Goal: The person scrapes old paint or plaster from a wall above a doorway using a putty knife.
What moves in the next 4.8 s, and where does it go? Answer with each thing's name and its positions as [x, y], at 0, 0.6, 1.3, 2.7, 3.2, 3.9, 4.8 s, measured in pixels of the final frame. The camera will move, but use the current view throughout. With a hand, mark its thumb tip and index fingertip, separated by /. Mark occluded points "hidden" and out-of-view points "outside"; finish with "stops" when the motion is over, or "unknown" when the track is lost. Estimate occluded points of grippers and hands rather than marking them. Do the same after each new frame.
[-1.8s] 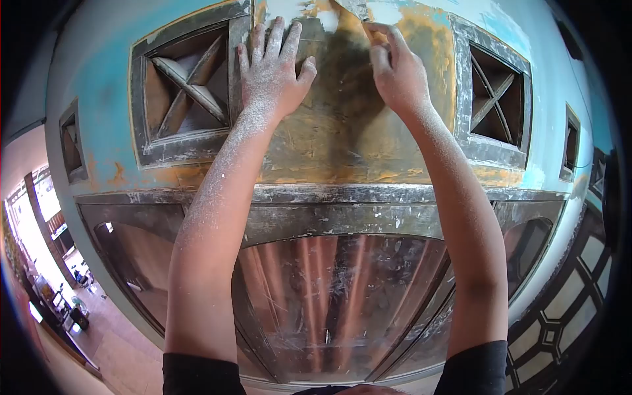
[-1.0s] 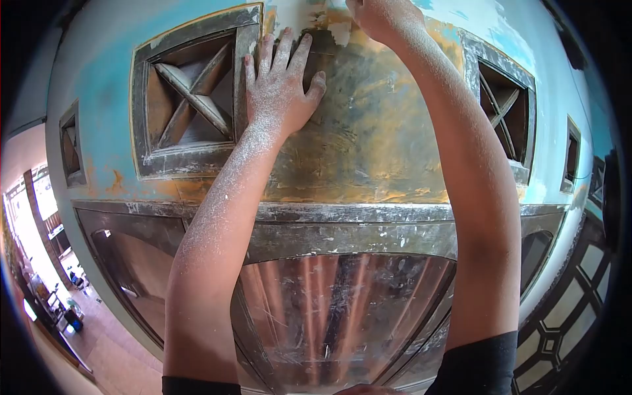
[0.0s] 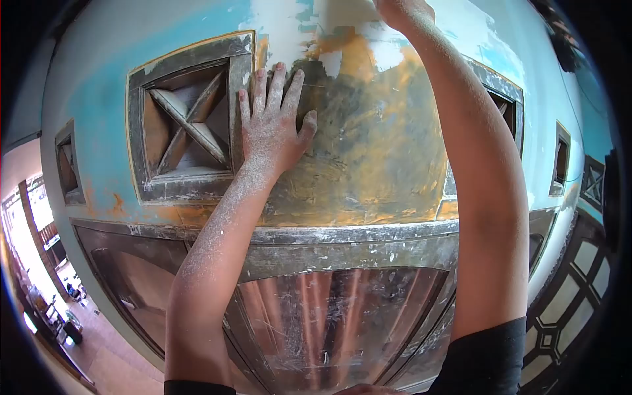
putty knife with wooden handle: [384, 10] [411, 2] [413, 15] [413, 48] [407, 87] [402, 113] [390, 88]
right hand: outside [410, 4]/[418, 1] [413, 39]/[419, 25] [405, 71]/[413, 51] [404, 122]/[409, 101] [401, 147]/[406, 121] [381, 116]/[392, 91]

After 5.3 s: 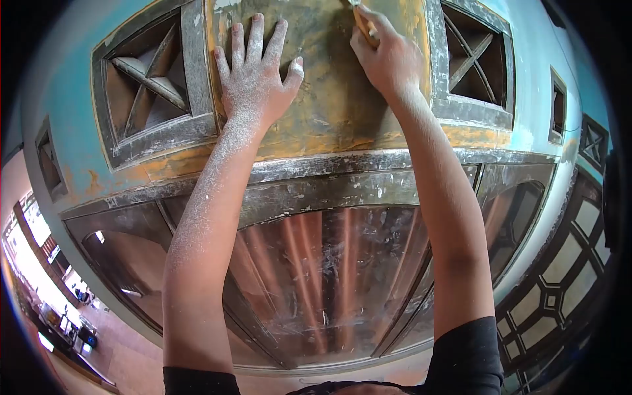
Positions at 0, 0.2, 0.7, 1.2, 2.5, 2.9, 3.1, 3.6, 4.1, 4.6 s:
putty knife with wooden handle: [355, 6] [354, 13] outside outside [320, 29] [317, 31] [319, 39] [318, 39] [315, 32] [316, 31]
right hand: [355, 34]/[361, 10] [348, 41]/[357, 20] [346, 8]/outside [354, 18]/[366, 3] [325, 63]/[332, 46] [321, 65]/[326, 48] [321, 72]/[326, 54] [321, 72]/[326, 53] [318, 63]/[325, 48] [318, 63]/[326, 47]

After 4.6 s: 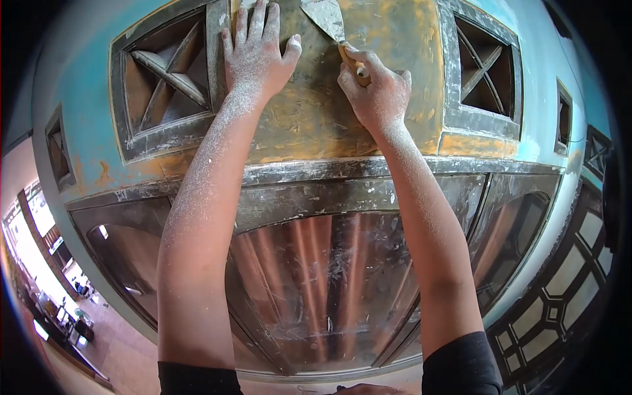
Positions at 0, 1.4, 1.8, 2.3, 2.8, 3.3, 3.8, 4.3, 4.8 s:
putty knife with wooden handle: [339, 39] [332, 28] [334, 26] [333, 22] [334, 22] [337, 26] [337, 26] [340, 20] [334, 18]
right hand: [339, 69]/[347, 54] [335, 61]/[342, 38] [339, 62]/[343, 36] [340, 54]/[342, 30] [341, 55]/[344, 30] [338, 56]/[343, 35] [340, 55]/[344, 33] [342, 52]/[357, 32] [343, 47]/[351, 28]

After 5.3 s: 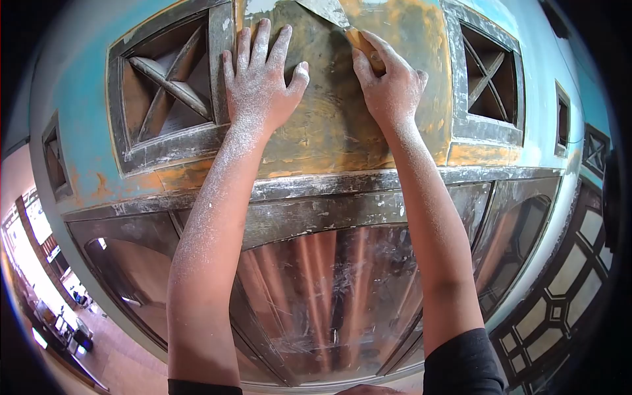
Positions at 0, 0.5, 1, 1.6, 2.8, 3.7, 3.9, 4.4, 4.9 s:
putty knife with wooden handle: [346, 26] [348, 26] [355, 34] [356, 51] [354, 35] [354, 40] [350, 33] [352, 34] [353, 26]
left hand: [302, 65]/[287, 26] [301, 67]/[288, 26] [299, 77]/[289, 36] [297, 84]/[288, 42] [296, 91]/[287, 49] [295, 90]/[287, 50] unknown
right hand: [355, 56]/[365, 38] [354, 55]/[365, 34] [371, 68]/[377, 47] [364, 85]/[373, 69] [365, 60]/[375, 46] [362, 64]/[374, 52] [361, 65]/[370, 49] [364, 71]/[373, 52] [366, 55]/[374, 39]

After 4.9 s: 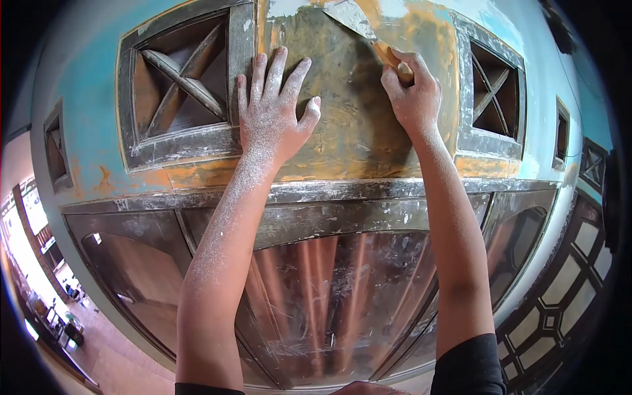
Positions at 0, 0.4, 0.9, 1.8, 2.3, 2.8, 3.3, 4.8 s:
putty knife with wooden handle: [372, 39] [371, 37] [377, 51] [375, 49] [377, 37] [378, 36] [376, 32] [376, 61]
right hand: [383, 68]/[391, 53] [384, 67]/[394, 56] [390, 76]/[397, 67] [386, 79]/[395, 71] [391, 59]/[398, 47] [391, 59]/[395, 45] [390, 57]/[397, 45] [381, 90]/[393, 81]

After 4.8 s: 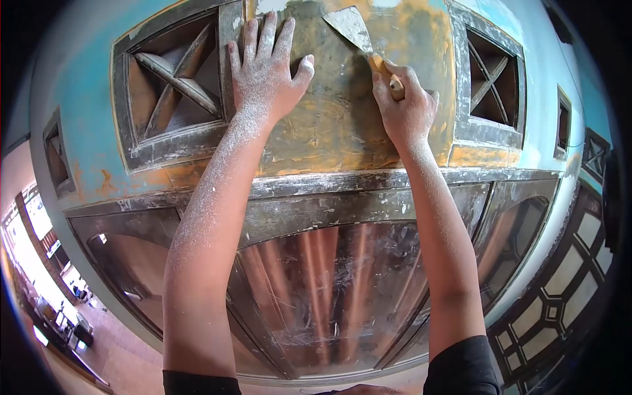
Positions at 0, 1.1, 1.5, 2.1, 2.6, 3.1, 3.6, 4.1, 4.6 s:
putty knife with wooden handle: [367, 52] [358, 28] [415, 71] [418, 54] [413, 53] [408, 46] [407, 69] [407, 111] [394, 152]
right hand: [374, 81]/[386, 72] [363, 53]/[377, 49] [413, 95]/[427, 90] [420, 79]/[430, 70] [415, 77]/[424, 69] [410, 71]/[421, 63] [406, 96]/[420, 85] [405, 137]/[418, 125] [386, 182]/[402, 161]

